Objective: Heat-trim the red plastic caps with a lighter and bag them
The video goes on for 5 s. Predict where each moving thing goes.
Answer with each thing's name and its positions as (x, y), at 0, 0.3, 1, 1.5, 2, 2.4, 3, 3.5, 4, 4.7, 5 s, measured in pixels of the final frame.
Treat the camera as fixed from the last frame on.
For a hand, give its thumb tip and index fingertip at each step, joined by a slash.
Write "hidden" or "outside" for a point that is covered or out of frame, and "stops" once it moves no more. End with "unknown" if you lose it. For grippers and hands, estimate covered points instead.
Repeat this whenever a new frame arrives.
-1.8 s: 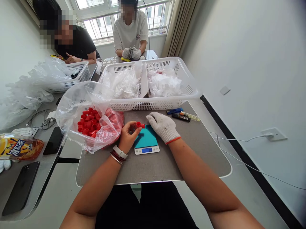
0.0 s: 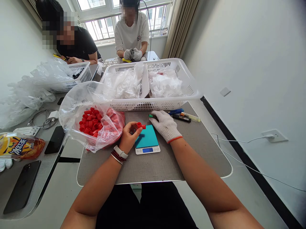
red plastic double cap: (141, 126) (141, 126) (141, 126) (142, 126) (140, 125) (140, 125) (140, 125) (138, 124) (150, 135) (153, 140) (151, 136)
left hand: (143, 127)/(140, 125) (143, 127)/(140, 125) (143, 127)/(140, 125) (143, 127)/(140, 125) (142, 126)/(138, 125) (141, 126)/(138, 124) (141, 126)/(138, 124) (141, 126)/(136, 124) (150, 138)/(149, 133) (153, 143)/(153, 137) (151, 139)/(150, 133)
right hand: (151, 118)/(151, 114) (152, 115)/(152, 111) (174, 103)/(156, 107) (165, 108)/(154, 112) (149, 119)/(145, 124) (159, 150)/(151, 164) unknown

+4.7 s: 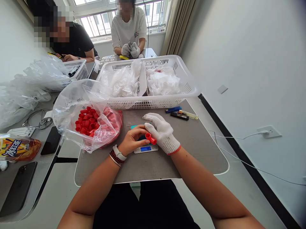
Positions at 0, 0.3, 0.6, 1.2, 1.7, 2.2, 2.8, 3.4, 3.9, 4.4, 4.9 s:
red plastic double cap: (151, 139) (148, 135) (148, 134) (144, 130) (138, 125) (138, 126) (140, 127) (140, 126) (141, 128) stops
left hand: (151, 142)/(150, 136) (148, 138)/(148, 132) (148, 137)/(148, 131) (144, 132)/(142, 128) (140, 126)/(136, 125) (140, 126)/(138, 128) (142, 128)/(139, 130) (142, 129)/(140, 126) (143, 129)/(140, 132) (144, 131)/(142, 127) (142, 129)/(138, 137)
right hand: (147, 123)/(144, 118) (144, 124)/(144, 118) (145, 123)/(145, 118) (149, 120)/(147, 118) (144, 127)/(143, 126) (142, 130)/(139, 130) (143, 130)/(142, 130) (143, 129)/(142, 129) (144, 130)/(144, 131) (143, 132)/(144, 130) (145, 129)/(144, 132)

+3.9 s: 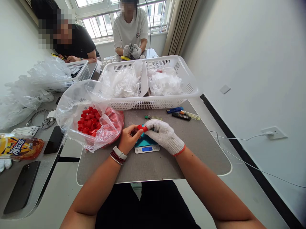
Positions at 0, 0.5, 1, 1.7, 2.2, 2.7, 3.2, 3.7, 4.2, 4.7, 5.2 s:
left hand: (144, 129)/(142, 132) (146, 131)/(143, 127) (144, 129)/(140, 137) (142, 128)/(140, 130) (143, 129)/(142, 128) (142, 128)/(140, 133) (144, 129)/(143, 132) (144, 129)/(142, 132) (142, 128)/(138, 138) (144, 129)/(141, 133) (145, 129)/(142, 128)

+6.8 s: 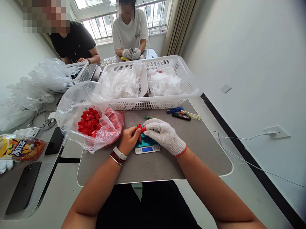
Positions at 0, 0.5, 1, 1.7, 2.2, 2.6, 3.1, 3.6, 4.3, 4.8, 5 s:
left hand: (141, 128)/(140, 138) (142, 128)/(142, 135) (144, 130)/(143, 133) (143, 129)/(141, 136) (143, 129)/(143, 131) (140, 127)/(139, 137) (142, 129)/(143, 133) (143, 129)/(143, 131) (142, 128)/(140, 137) (144, 131)/(140, 125) (144, 130)/(141, 125)

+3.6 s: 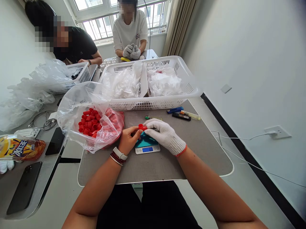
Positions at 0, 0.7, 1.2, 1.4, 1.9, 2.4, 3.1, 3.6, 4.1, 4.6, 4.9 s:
red plastic double cap: (142, 127) (142, 128) (143, 128) (143, 128) (142, 131) stops
left hand: (144, 130)/(143, 131) (142, 128)/(141, 137) (144, 131)/(141, 125) (144, 131)/(141, 125) (142, 129)/(141, 135) (141, 128)/(140, 137) (142, 129)/(140, 136) (142, 128)/(139, 137) (144, 129)/(141, 132) (142, 128)/(138, 136) (144, 130)/(141, 133)

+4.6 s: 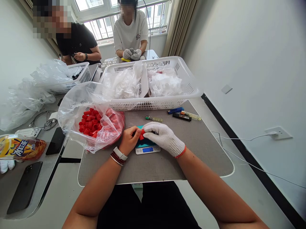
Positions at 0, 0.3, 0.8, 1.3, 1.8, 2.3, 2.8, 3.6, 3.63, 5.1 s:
red plastic double cap: (142, 134) (143, 132) (142, 127) stops
left hand: (142, 128)/(138, 137) (144, 130)/(142, 133) (143, 129)/(143, 128) (143, 128)/(143, 131) (144, 130)/(144, 128) (143, 129)/(140, 137) (142, 128)/(140, 139) (144, 130)/(139, 139) (144, 130)/(139, 139) (142, 129)/(141, 133)
right hand: (144, 133)/(142, 136) (144, 132)/(143, 135) (148, 127)/(147, 127) (147, 130)/(145, 130) stops

